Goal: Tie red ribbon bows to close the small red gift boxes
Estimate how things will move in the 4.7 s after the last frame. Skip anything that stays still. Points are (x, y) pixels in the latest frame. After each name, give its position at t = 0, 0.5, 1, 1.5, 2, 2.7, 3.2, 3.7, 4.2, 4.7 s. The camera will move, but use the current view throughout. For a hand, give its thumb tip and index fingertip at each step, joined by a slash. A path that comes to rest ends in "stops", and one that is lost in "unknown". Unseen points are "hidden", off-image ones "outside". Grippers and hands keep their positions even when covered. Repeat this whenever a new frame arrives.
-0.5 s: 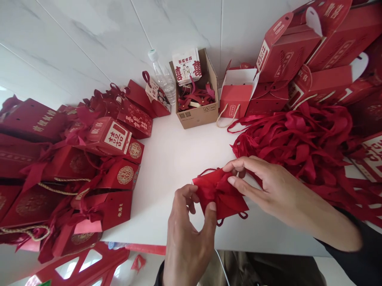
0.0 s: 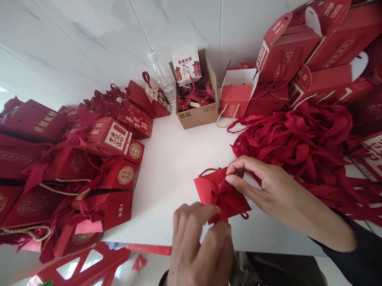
red gift box with ribbon bow: (222, 195) (221, 195) (221, 195) (221, 194) (219, 196) (218, 200) (220, 204) stops
left hand: (217, 224)/(227, 231) (201, 205)/(207, 207) (200, 210)/(208, 205) (199, 215)/(208, 203) (198, 217)/(200, 210) (197, 209)/(206, 204) (202, 216)/(204, 221) (202, 222)/(201, 213) (197, 203)/(201, 198) (203, 204)/(207, 199)
right hand: (226, 175)/(229, 180) (226, 173)/(224, 172) (223, 174)/(222, 173) (227, 171)/(225, 170) (228, 171)/(228, 171) (220, 172)/(216, 166) (221, 172)/(224, 180) (223, 172)/(227, 179) (219, 177)/(223, 180) (219, 173)/(223, 180)

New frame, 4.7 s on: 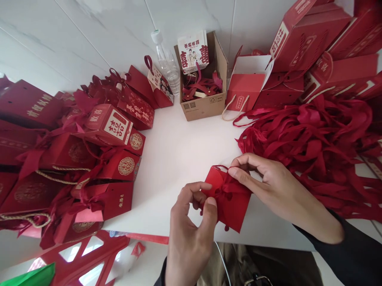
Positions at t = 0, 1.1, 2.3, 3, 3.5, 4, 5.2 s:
left hand: (207, 197)/(211, 193) (210, 189)/(212, 193) (211, 195)/(212, 184) (225, 172)/(226, 177) (200, 198)/(199, 210) (208, 206)/(206, 219) (185, 197)/(179, 195)
right hand: (226, 167)/(228, 174) (229, 167)/(230, 172) (230, 168)/(234, 170) (231, 171)/(229, 171) (230, 168)/(232, 172) (232, 164)/(230, 164) (241, 154)/(237, 152)

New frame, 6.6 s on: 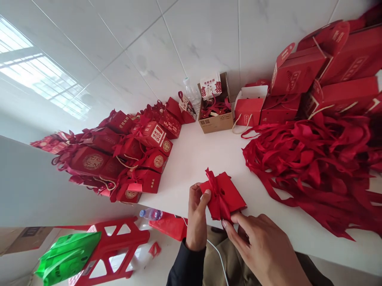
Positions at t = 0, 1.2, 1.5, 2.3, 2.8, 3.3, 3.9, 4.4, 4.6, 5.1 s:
red gift box with ribbon bow: (223, 196) (213, 184) (214, 185) (213, 183) (211, 182) (213, 183) (212, 181) (212, 180) (212, 180) (215, 182)
left hand: (208, 188)/(206, 188) (209, 189)/(205, 174) (214, 190)/(212, 174) (208, 193)/(204, 179) (199, 188)/(205, 189) (200, 189)/(204, 190) (186, 189)/(185, 181) (196, 181)/(199, 187) (195, 180)/(196, 180) (200, 183)/(201, 195)
right hand: (228, 220)/(234, 234) (218, 169)/(223, 169) (216, 167)/(223, 170) (221, 158)/(224, 153) (219, 163)/(224, 170) (219, 165)/(224, 172) (228, 156)/(229, 154) (217, 161)/(228, 175) (219, 158)/(229, 171) (225, 165)/(228, 170)

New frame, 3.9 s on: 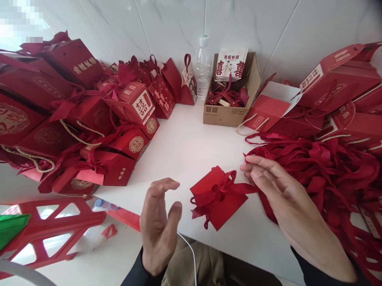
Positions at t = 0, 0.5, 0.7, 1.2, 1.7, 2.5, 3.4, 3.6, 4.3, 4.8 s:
red gift box with ribbon bow: (218, 198) (219, 197) (220, 197) (220, 198) (218, 198) (227, 199) (227, 201) (228, 201) stops
left hand: (176, 200)/(179, 191) (193, 191)/(195, 200) (192, 189)/(192, 190) (200, 197)/(196, 212) (181, 195)/(184, 199) (218, 185)/(222, 191) (219, 185)/(222, 191) (219, 189)/(222, 193) (219, 185)/(220, 195) (216, 187)/(221, 192)
right hand: (250, 170)/(242, 163) (233, 172)/(238, 191) (237, 169)/(240, 185) (238, 177)/(232, 181) (241, 179)/(231, 175) (247, 181)/(238, 185) (237, 185)/(239, 181) (240, 185)/(238, 186) (235, 186)/(237, 197) (240, 179)/(239, 190)

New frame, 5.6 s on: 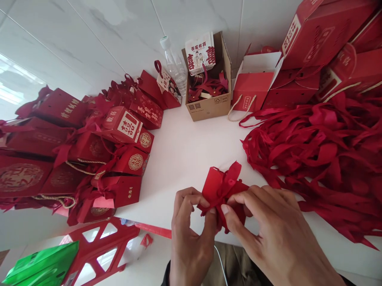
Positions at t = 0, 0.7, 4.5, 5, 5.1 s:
right hand: (228, 202)/(232, 210) (231, 207)/(233, 215) outside unknown

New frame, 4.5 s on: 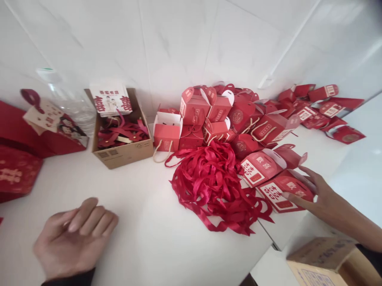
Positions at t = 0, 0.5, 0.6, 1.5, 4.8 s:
red gift box with printed flaps and white label: (285, 191) (247, 202) (239, 204) (163, 225) (156, 257)

